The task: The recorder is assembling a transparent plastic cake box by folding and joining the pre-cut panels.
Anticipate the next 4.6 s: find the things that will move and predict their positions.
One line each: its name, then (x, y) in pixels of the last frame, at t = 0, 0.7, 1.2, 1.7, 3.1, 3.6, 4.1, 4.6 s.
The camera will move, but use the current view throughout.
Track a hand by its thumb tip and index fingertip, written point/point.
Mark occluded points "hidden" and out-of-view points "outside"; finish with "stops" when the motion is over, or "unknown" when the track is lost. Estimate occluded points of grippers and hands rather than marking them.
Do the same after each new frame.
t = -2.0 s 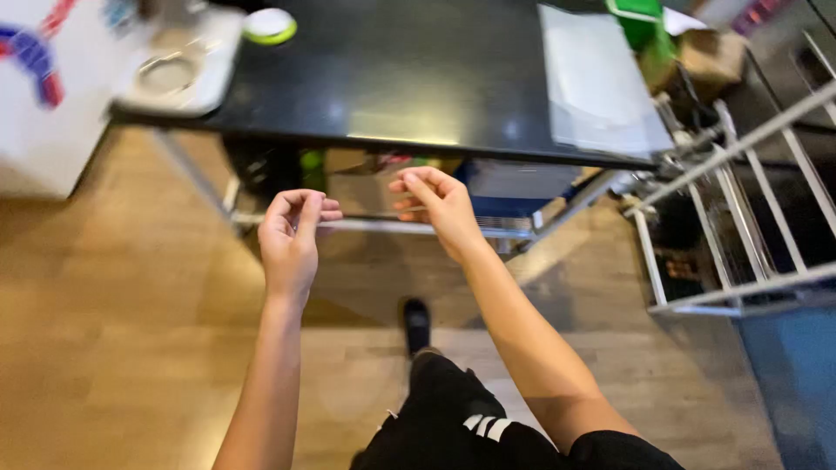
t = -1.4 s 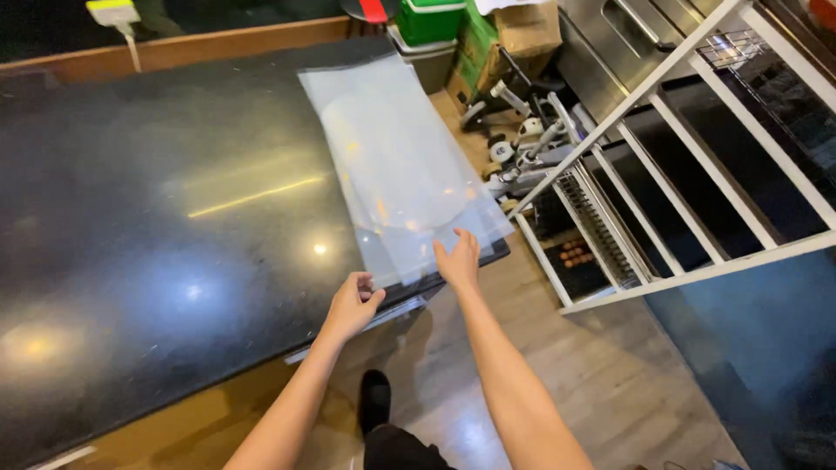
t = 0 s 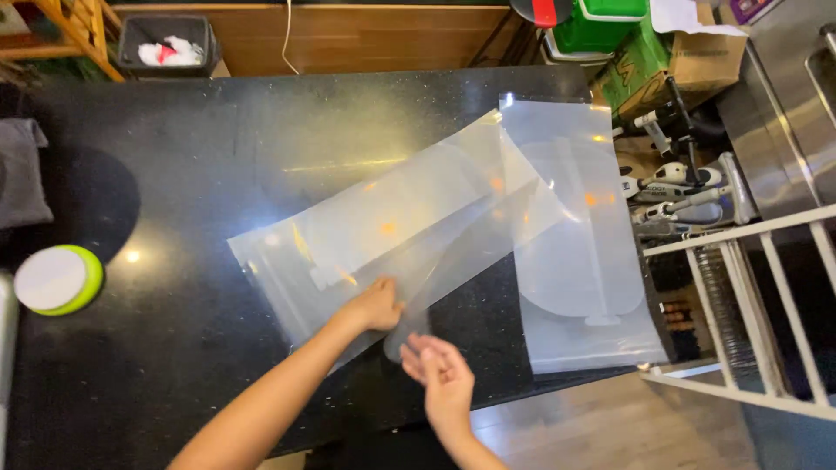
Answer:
clear pre-cut plastic cake box sheet: (392, 242) (385, 222) (380, 217) (360, 216) (359, 216) (363, 202) (364, 207) (356, 218)
left hand: (402, 305)/(391, 280) (426, 261)/(381, 189) (427, 265)/(385, 193) (369, 236)/(333, 178) (313, 157)/(287, 127) (342, 147)/(292, 114) (275, 135)/(265, 139) (279, 255)/(228, 235)
right hand: (429, 352)/(422, 339) (359, 384)/(354, 396) (453, 247)/(455, 239) (410, 340)/(394, 302) (390, 150)/(401, 118) (369, 150)/(397, 119) (415, 129)/(420, 125) (464, 215)/(492, 197)

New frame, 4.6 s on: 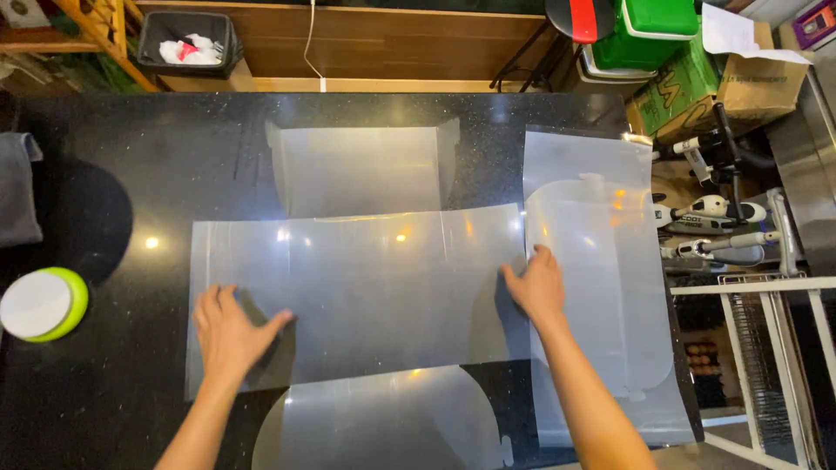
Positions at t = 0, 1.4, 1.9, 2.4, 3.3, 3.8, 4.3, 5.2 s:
clear pre-cut plastic cake box sheet: (372, 295) (370, 290) (371, 288) (364, 280) (362, 276) (368, 214) (357, 240) (363, 233)
left hand: (285, 309)/(229, 282) (362, 268)/(305, 218) (357, 267)/(306, 225) (352, 315)/(299, 273) (277, 337)/(276, 332) (266, 278)/(277, 277) (292, 390)/(251, 368) (371, 376)/(309, 337)
right hand: (503, 268)/(539, 247) (389, 269)/(428, 226) (390, 268)/(431, 226) (388, 301)/(420, 248) (458, 325)/(462, 305) (485, 241)/(471, 251) (462, 350)/(480, 331) (408, 356)/(449, 309)

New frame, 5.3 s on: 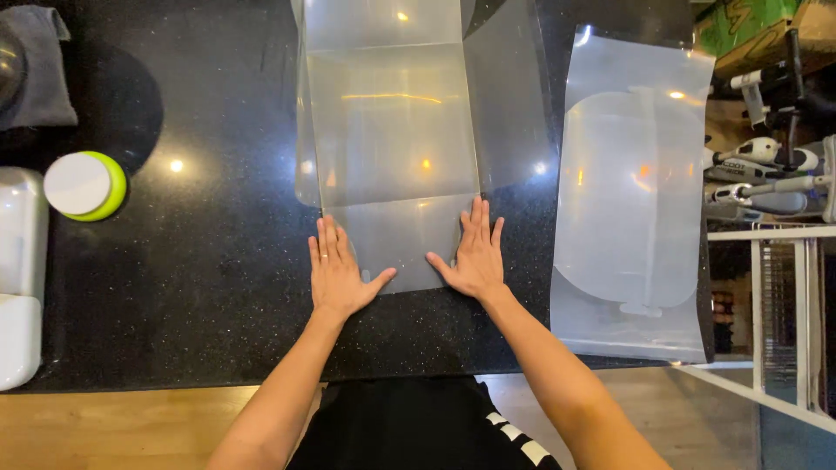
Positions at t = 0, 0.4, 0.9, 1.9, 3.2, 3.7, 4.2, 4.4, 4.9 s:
clear pre-cut plastic cake box sheet: (395, 124) (393, 130) (402, 144) (405, 160) (393, 173) (391, 176) (395, 178) (389, 173) (392, 171)
left hand: (393, 272)/(334, 225) (364, 272)/(319, 232) (306, 283)/(288, 278) (526, 213)/(513, 212) (494, 256)/(487, 251) (482, 249)/(477, 248) (478, 252)/(493, 251) (470, 259)/(497, 248) (477, 275)/(511, 220)
right hand: (429, 256)/(471, 212) (461, 260)/(485, 212) (494, 280)/(501, 276) (534, 198)/(521, 212) (507, 246)/(503, 260) (501, 242)/(508, 261) (511, 237)/(514, 263) stops

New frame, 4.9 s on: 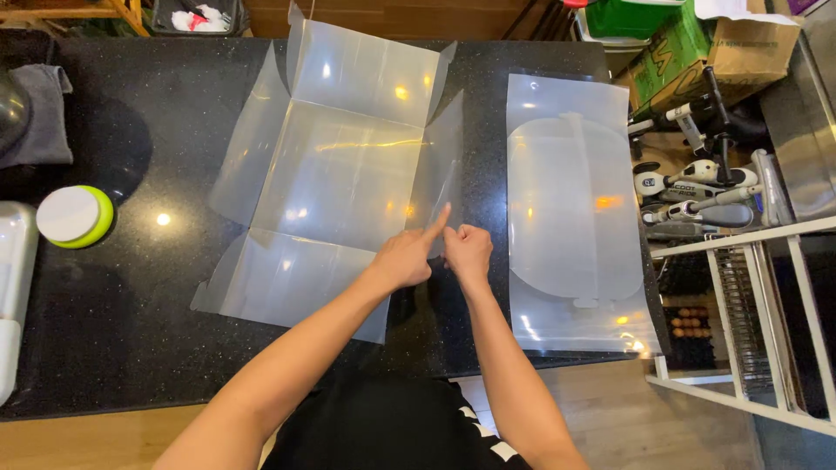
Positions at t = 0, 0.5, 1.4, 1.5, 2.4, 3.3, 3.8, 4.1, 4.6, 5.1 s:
clear pre-cut plastic cake box sheet: (340, 175) (334, 178) (323, 190) (323, 191) (331, 203) (324, 202) (321, 202) (323, 205) (328, 214) (326, 214)
thin clear protective film: hidden (432, 211) (418, 203) (420, 206) (416, 239) (385, 244) (380, 231) (377, 222) (381, 209) (380, 206)
left hand: (423, 262)/(447, 209) (405, 240)/(413, 244) (394, 214)/(396, 223) (417, 221)/(405, 223) (425, 227)/(441, 218) (396, 201)/(395, 218) (384, 198)/(377, 197) (354, 195)/(352, 198) (356, 192)/(349, 196) (361, 193)/(353, 197)
right hand: (448, 228)/(454, 250) (452, 239)/(458, 255) (443, 224)/(453, 234) (439, 226)/(448, 238) (448, 217)/(466, 232) (456, 241)/(462, 222) (403, 198)/(424, 182) (428, 175)/(449, 175) (476, 171)/(468, 164) (490, 168)/(486, 162)

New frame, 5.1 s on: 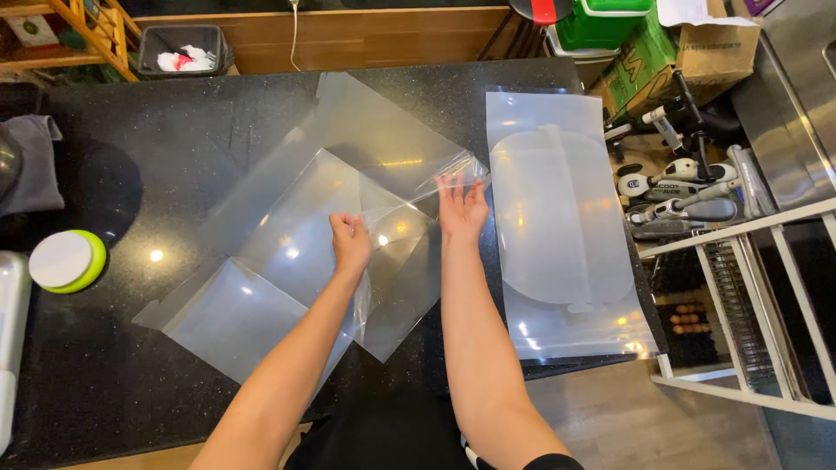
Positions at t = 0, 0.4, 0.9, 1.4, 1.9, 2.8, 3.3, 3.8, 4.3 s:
clear pre-cut plastic cake box sheet: (324, 240) (320, 236) (301, 233) (305, 233) (315, 231) (318, 234) (319, 239) (320, 251) (321, 257)
thin clear protective film: (376, 228) (381, 227) (378, 236) (373, 286) (385, 283) (380, 293) (374, 294) (371, 302) (350, 307)
left hand: (358, 217)/(350, 222) (364, 219)/(354, 220) (359, 227)/(348, 227) (407, 241)/(397, 200) (474, 206)/(479, 186) (465, 232)/(456, 225) (444, 210)/(423, 180) (438, 213)/(429, 208) (430, 194)/(398, 172)
right hand: (482, 185)/(478, 178) (488, 184)/(481, 179) (476, 200)/(464, 187) (478, 200)/(472, 182) (469, 204)/(465, 186) (473, 205)/(475, 208) (468, 225)/(477, 228) (444, 223)/(459, 221) (450, 229)/(463, 238)

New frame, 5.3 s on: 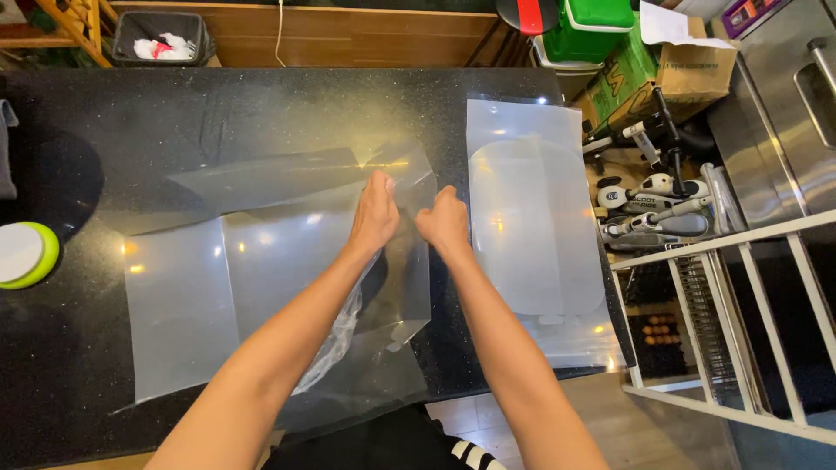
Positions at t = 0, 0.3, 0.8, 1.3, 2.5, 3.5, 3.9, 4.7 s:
thin clear protective film: (340, 320) (330, 321) (341, 318) (341, 321) (346, 313) (339, 314) (349, 300) (350, 320)
left hand: (391, 184)/(388, 183) (406, 193)/(389, 170) (408, 173)/(401, 172) (397, 177)/(396, 169) (399, 163)/(399, 161) (398, 151)/(408, 159) (398, 159)/(395, 167) (392, 190)/(375, 184)
right hand: (429, 211)/(442, 202) (430, 218)/(442, 220) (415, 180)/(433, 170) (420, 171)/(433, 173) (422, 156)/(433, 163) (410, 158)/(427, 169) (417, 163)/(418, 163) (437, 156)/(441, 156)

